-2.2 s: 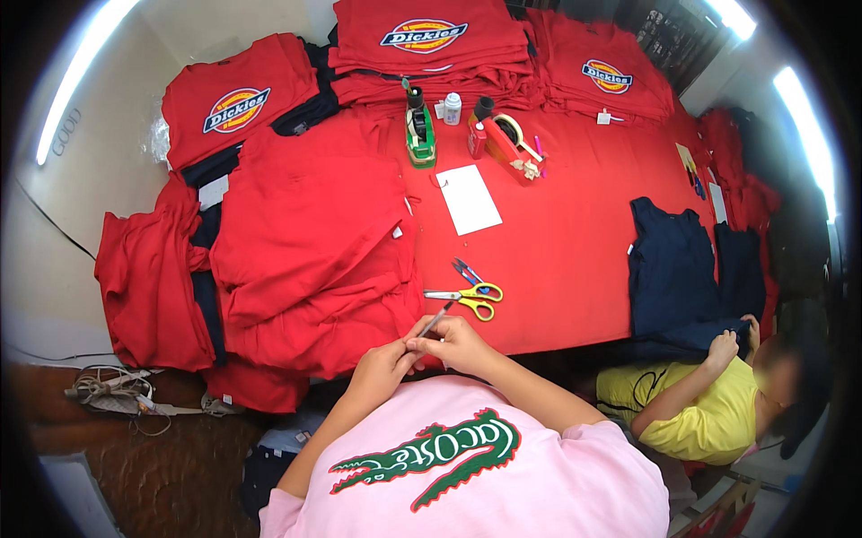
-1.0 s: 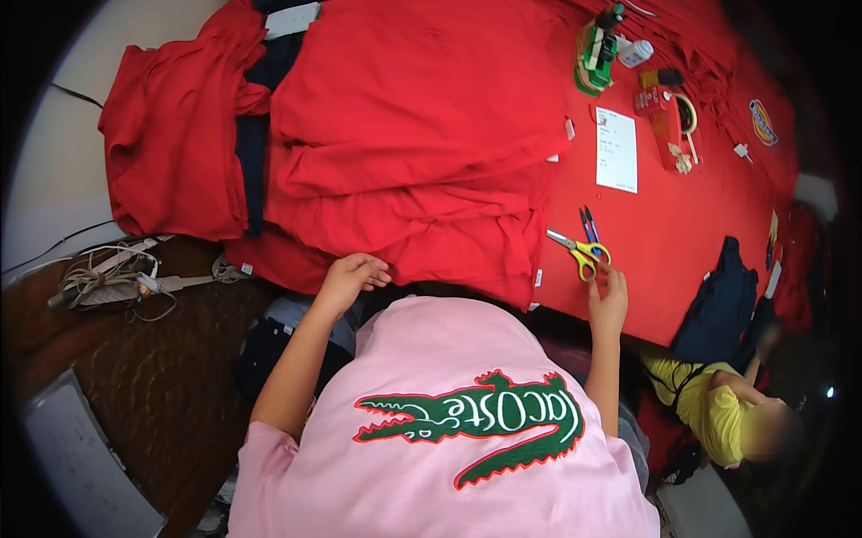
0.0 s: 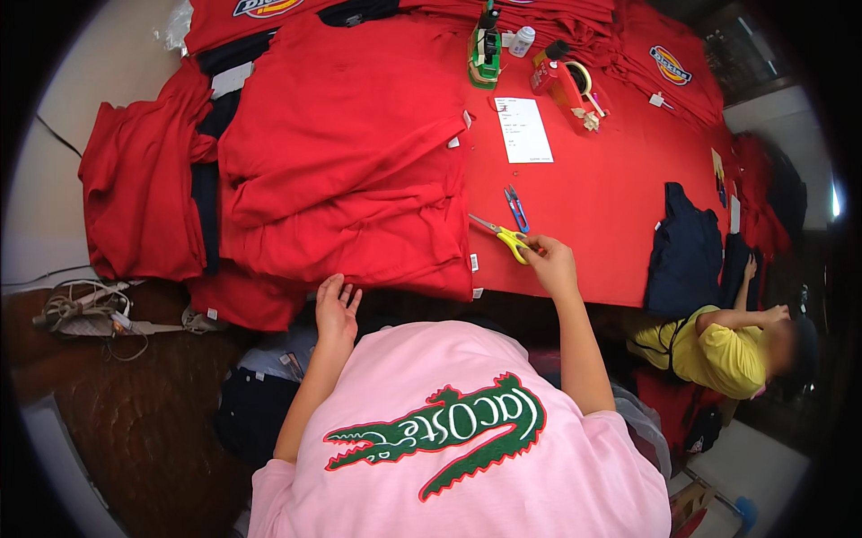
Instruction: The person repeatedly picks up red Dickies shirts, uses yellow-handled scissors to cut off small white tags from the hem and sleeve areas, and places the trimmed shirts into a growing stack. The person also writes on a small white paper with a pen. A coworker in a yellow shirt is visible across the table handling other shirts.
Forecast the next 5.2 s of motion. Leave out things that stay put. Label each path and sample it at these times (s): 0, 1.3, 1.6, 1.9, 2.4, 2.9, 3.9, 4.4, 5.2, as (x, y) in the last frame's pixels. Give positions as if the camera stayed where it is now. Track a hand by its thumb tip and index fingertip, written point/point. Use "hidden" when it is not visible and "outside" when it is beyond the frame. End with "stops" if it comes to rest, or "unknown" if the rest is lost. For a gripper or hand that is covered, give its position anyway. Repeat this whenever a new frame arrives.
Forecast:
yellow-handled scissors: (504, 235) (403, 240) (399, 214) (433, 205) (500, 210) (485, 236) (449, 250) (517, 88) (479, 229)
red sleeveless shirt: (370, 245) (333, 211) (331, 238) (355, 246) (324, 243) (345, 234) (344, 248) (326, 137) (341, 146)
red sleeveless shirt: hidden hidden hidden hidden hidden hidden hidden (331, 252) (358, 245)
left hand: (338, 278)/(334, 277) (332, 225)/(328, 215) (384, 279)/(382, 246) (277, 261)/(260, 242) (195, 256)/(194, 236) (220, 230)/(219, 207) (231, 297)/(226, 286) (156, 147)/(166, 130) (279, 256)/(274, 257)
right hand: (526, 251)/(526, 246) (406, 270)/(416, 264) (385, 239)/(398, 238) (423, 242)/(445, 231) (481, 234)/(494, 223) (480, 247)/(492, 247) (468, 275)/(476, 263) (496, 122)/(502, 117) (478, 252)/(489, 246)

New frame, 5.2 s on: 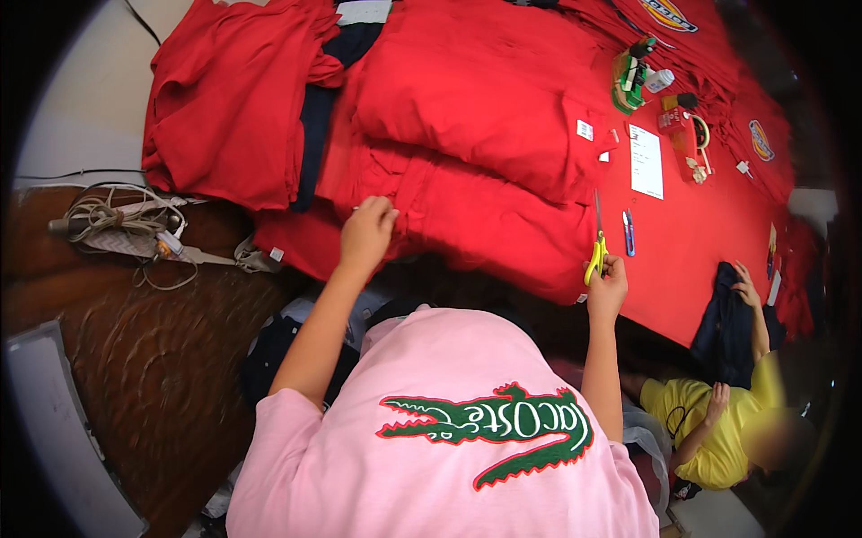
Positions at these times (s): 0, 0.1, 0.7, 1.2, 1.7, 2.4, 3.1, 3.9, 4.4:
yellow-handled scissors: (599, 242) (608, 244) (658, 215) (642, 257) (607, 221) (660, 268) (631, 271) (434, 213) (433, 209)
red sleeveless shirt: (478, 222) (482, 222) (484, 195) (482, 162) stops
red sleeveless shirt: hidden hidden hidden (494, 237) (473, 226) (502, 233) (482, 239) (435, 209) (451, 203)
left hand: (393, 210)/(385, 209) (381, 194)/(375, 198) (379, 100)/(371, 102) (454, 221)/(461, 221) (523, 218)/(523, 216) (349, 167)/(354, 151) (330, 176)/(317, 157) (389, 205)/(349, 150) (400, 205)/(346, 142)
right hand: (587, 262)/(598, 259) (594, 263)/(605, 259) (629, 231)/(637, 226) (624, 263)/(617, 270) (587, 230)/(593, 230) (638, 300)/(637, 282) (616, 297)/(621, 285) (463, 251)/(476, 226) (457, 248)/(472, 227)

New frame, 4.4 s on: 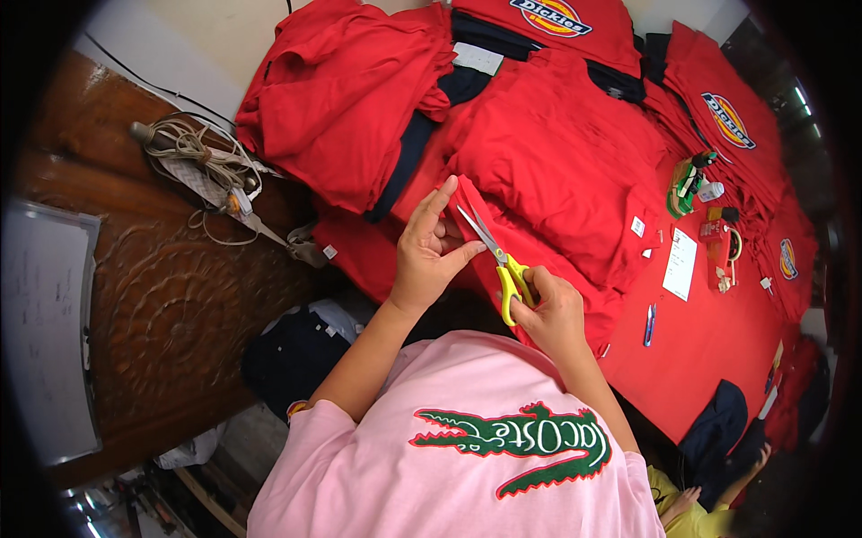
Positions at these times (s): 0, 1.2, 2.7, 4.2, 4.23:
yellow-handled scissors: (501, 260) (522, 256) (570, 383) (638, 365) (638, 365)
red sleeveless shirt: (550, 191) (550, 191) (550, 191) (511, 284) (513, 283)
red sleeveless shirt: (519, 260) (531, 260) (495, 289) hidden hidden
left hand: (478, 248)/(453, 180) (498, 251)/(459, 177) (389, 270)/(381, 268) (494, 301)/(497, 305) (496, 304)/(500, 309)
right hand: (511, 299)/(529, 284) (527, 292)/(544, 283) (550, 382)/(559, 386) (610, 383)/(614, 376) (610, 383)/(613, 374)

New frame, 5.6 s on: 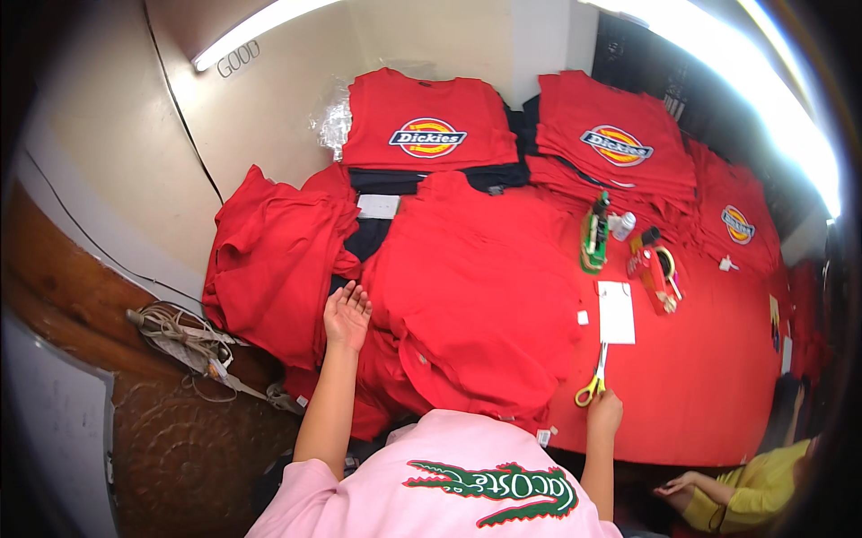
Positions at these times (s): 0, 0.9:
left hand: (338, 291)/(351, 284) (506, 164)/(504, 149)
right hand: (594, 395)/(600, 403) (528, 178)/(524, 194)

